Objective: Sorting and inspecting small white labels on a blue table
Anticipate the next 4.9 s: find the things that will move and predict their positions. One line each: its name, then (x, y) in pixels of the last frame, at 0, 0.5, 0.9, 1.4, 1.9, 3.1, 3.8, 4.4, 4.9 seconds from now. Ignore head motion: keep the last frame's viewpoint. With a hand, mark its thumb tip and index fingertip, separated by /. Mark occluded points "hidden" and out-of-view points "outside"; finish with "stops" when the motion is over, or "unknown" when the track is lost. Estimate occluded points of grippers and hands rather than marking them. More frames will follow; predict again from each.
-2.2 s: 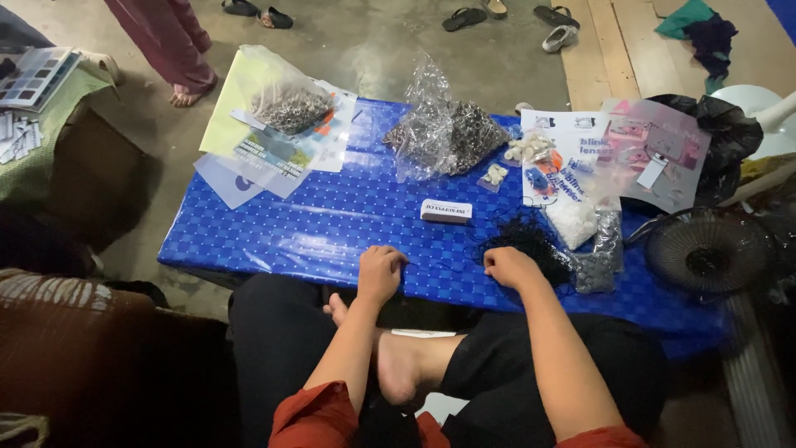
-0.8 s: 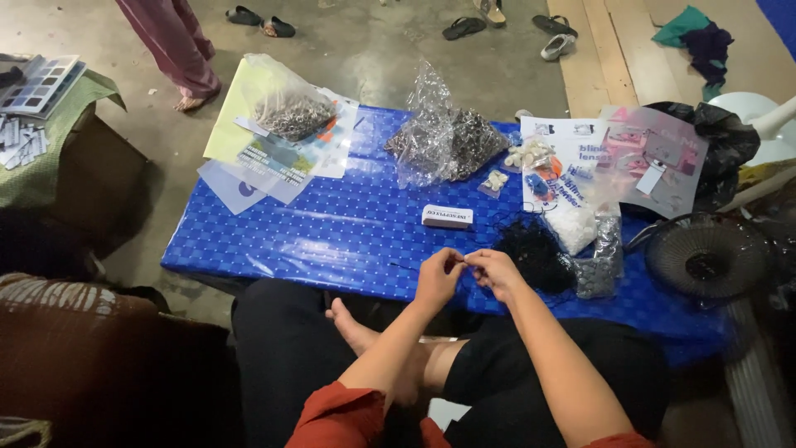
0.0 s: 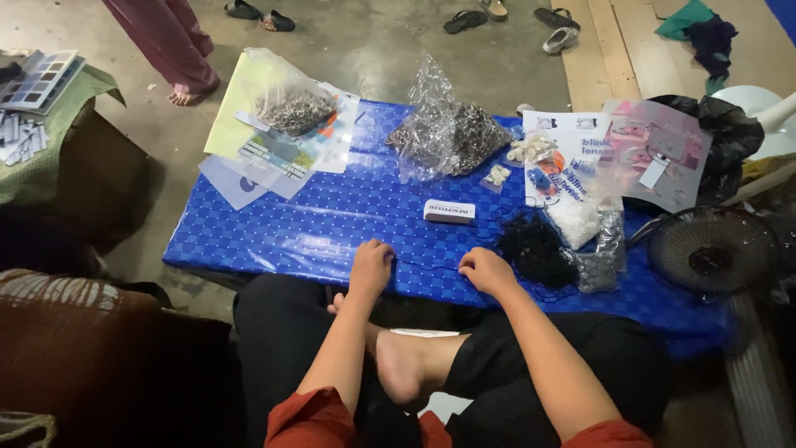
thin black string: hidden hidden (525, 231) (496, 229) (486, 239) (432, 261) hidden hidden hidden
thin black string: hidden hidden hidden hidden hidden hidden (489, 257) (449, 263) (442, 277)
left hand: (390, 258)/(391, 256) (393, 262)/(396, 259) (396, 259)/(399, 251) (486, 244)/(487, 226) (469, 242)/(472, 240) (396, 257)/(394, 254) (395, 261)/(403, 257) (445, 281)/(444, 261) (444, 282)/(443, 274)
right hand: (461, 268)/(460, 269) (487, 261)/(489, 261) (534, 221)/(532, 220) (508, 223)/(510, 223) (513, 222)/(514, 223) (469, 267)/(469, 265) (493, 269)/(496, 270) (452, 263)/(456, 259) (444, 277)/(443, 276)

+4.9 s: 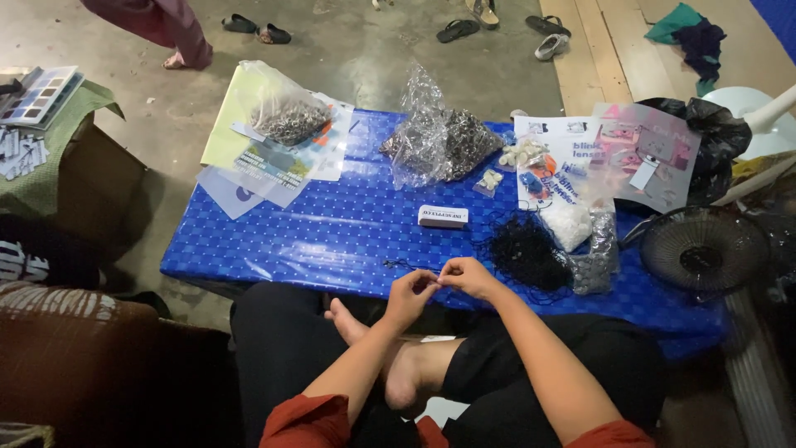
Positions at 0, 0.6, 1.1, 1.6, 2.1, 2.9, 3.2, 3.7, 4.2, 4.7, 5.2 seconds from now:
bundle of straightened black strings: (414, 265) (420, 268) (431, 269) (431, 269) (431, 269) (418, 273) (418, 273) (433, 265) stops
thin black string: (438, 281) (421, 267) hidden hidden hidden hidden hidden hidden hidden hidden hidden
thin black string: hidden hidden hidden (501, 255) (487, 249) (424, 266) (425, 268) hidden hidden hidden hidden
thin black string: hidden hidden hidden hidden hidden hidden hidden hidden (486, 259) (483, 249) (476, 245)
left hand: (439, 286)/(439, 279) (387, 266)/(393, 264) (422, 265)/(429, 259) (482, 266)/(490, 262) (482, 265)/(483, 262) (385, 259)/(391, 257) (384, 260)/(391, 259) (418, 256)/(423, 253) (475, 263)/(473, 257) (482, 252)/(479, 248) (469, 238)/(466, 236)
right hand: (440, 282)/(439, 281) (451, 272)/(449, 273) (511, 262)/(507, 258) (512, 263)/(507, 259) (497, 247)/(485, 245) (459, 270)/(461, 272) (460, 274)/(461, 274) (508, 254)/(503, 252) (497, 270)/(494, 260) (492, 256)/(480, 237) (486, 252)/(483, 249)

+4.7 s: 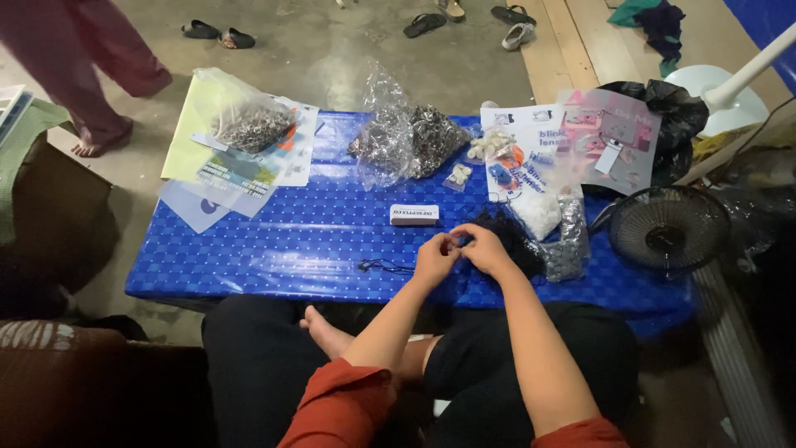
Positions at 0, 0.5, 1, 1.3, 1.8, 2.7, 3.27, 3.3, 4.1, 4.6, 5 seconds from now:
bundle of straightened black strings: (394, 268) (394, 268) (394, 268) (394, 268) (381, 281) (375, 276) (364, 278) (366, 277) (371, 283) stops
thin black string: (456, 246) (449, 243) (438, 249) (416, 256) (406, 267) hidden hidden hidden hidden hidden hidden
thin black string: hidden hidden hidden hidden hidden hidden hidden hidden hidden (489, 237) (475, 226)
left hand: (456, 250)/(454, 246) (441, 237)/(438, 235) (438, 250)/(434, 245) (393, 254)/(393, 251) (372, 267)/(375, 264) (371, 259)/(375, 257) (372, 275)/(373, 268) (372, 274)/(372, 269) (370, 273)/(370, 272) (368, 269)/(372, 268) (434, 243)/(441, 232)
right hand: (466, 253)/(453, 234) (460, 249)/(457, 246) (441, 254)/(435, 250) (442, 257)/(438, 259) (436, 266)/(435, 268) (439, 264)/(439, 264) (429, 281)/(424, 273) (428, 283)/(424, 276) (470, 247)/(466, 245) (493, 244)/(494, 242) (485, 224)/(484, 217)

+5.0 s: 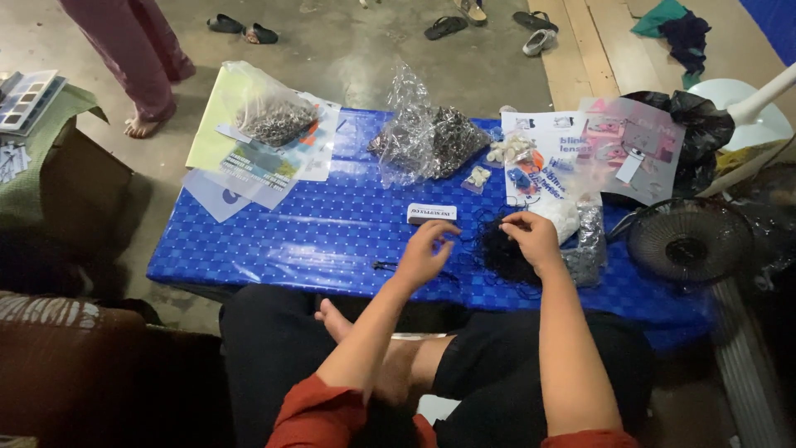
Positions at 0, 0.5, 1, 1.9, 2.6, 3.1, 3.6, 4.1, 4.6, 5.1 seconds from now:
thin black string: (493, 228) (493, 233) (447, 238) hidden hidden hidden hidden hidden hidden hidden
thin black string: hidden hidden hidden hidden (487, 246) (490, 230) (487, 233) (468, 242) (436, 249) (415, 268)
left hand: (452, 243)/(460, 232) (491, 234)/(491, 228) (419, 233)/(424, 229) (390, 264)/(396, 258) (490, 254)/(489, 240) (477, 235)/(483, 228) (473, 237)/(476, 229) (468, 242)/(471, 239) (410, 238)/(414, 234) (375, 266)/(379, 264)
right hand: (504, 226)/(502, 220) (498, 236)/(493, 218) (475, 245)/(470, 244) (499, 253)/(497, 252) (489, 244)/(486, 240) (501, 224)/(501, 220) (495, 227)/(496, 223) (473, 253)/(464, 230) (460, 259)/(456, 256) (450, 276)/(449, 275)

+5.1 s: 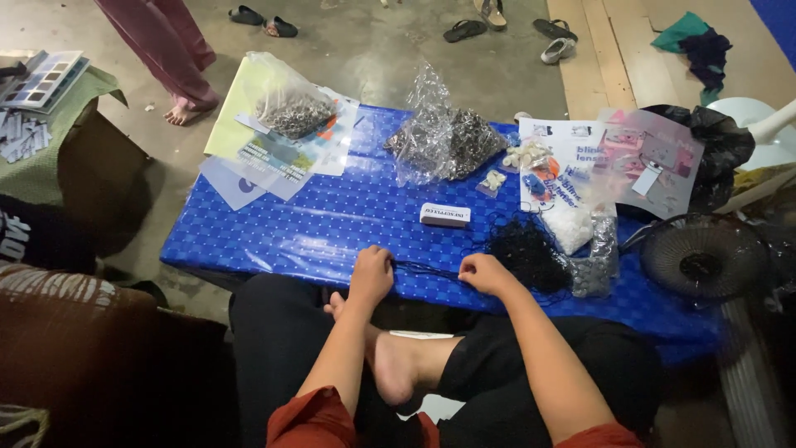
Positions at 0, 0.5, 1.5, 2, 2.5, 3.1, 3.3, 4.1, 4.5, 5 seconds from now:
thin black string: hidden hidden (496, 241) (499, 234) (497, 246) (468, 250) (444, 256) (420, 270) hidden hidden
left hand: (386, 262)/(390, 261) (389, 265)/(394, 257) (491, 243)/(492, 240) (482, 238)/(482, 235) (478, 273)/(478, 265) (453, 250)/(455, 248) (411, 254)/(413, 250) (390, 269)/(395, 267) (392, 271)/(395, 270) (439, 270)/(445, 267)
right hand: (459, 276)/(459, 276) (512, 249)/(510, 239) (500, 242)/(499, 240) (518, 232)/(516, 229) (521, 234)/(516, 231) (485, 261)/(481, 262) (474, 264)/(471, 266) (450, 284)/(453, 281) (460, 273)/(458, 272) (496, 263)/(493, 262)

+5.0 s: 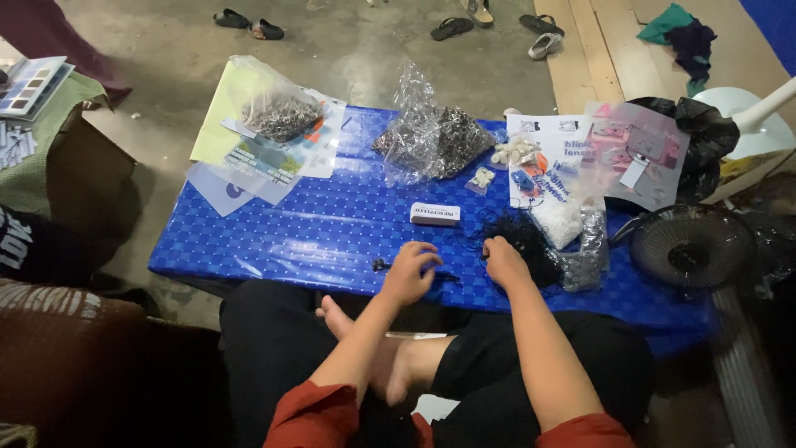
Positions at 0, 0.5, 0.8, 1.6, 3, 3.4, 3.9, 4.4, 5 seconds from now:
thin black string: hidden hidden hidden hidden hidden hidden (466, 246) (430, 254) hidden
left hand: (432, 269)/(438, 265) (482, 250)/(481, 243) (479, 245)/(475, 238) (462, 224)/(459, 222) (391, 263)/(392, 259) (419, 267)/(423, 264) (464, 250)/(464, 247) (391, 250)/(392, 246) (379, 270)/(383, 263)
right hand: (490, 259)/(486, 258) (481, 252)/(482, 249) (481, 246)/(480, 242) (496, 250)/(496, 249) (483, 258)/(482, 257) (472, 260)/(473, 263) (469, 251)/(466, 252) (468, 263)/(466, 262) (489, 254)/(484, 253)

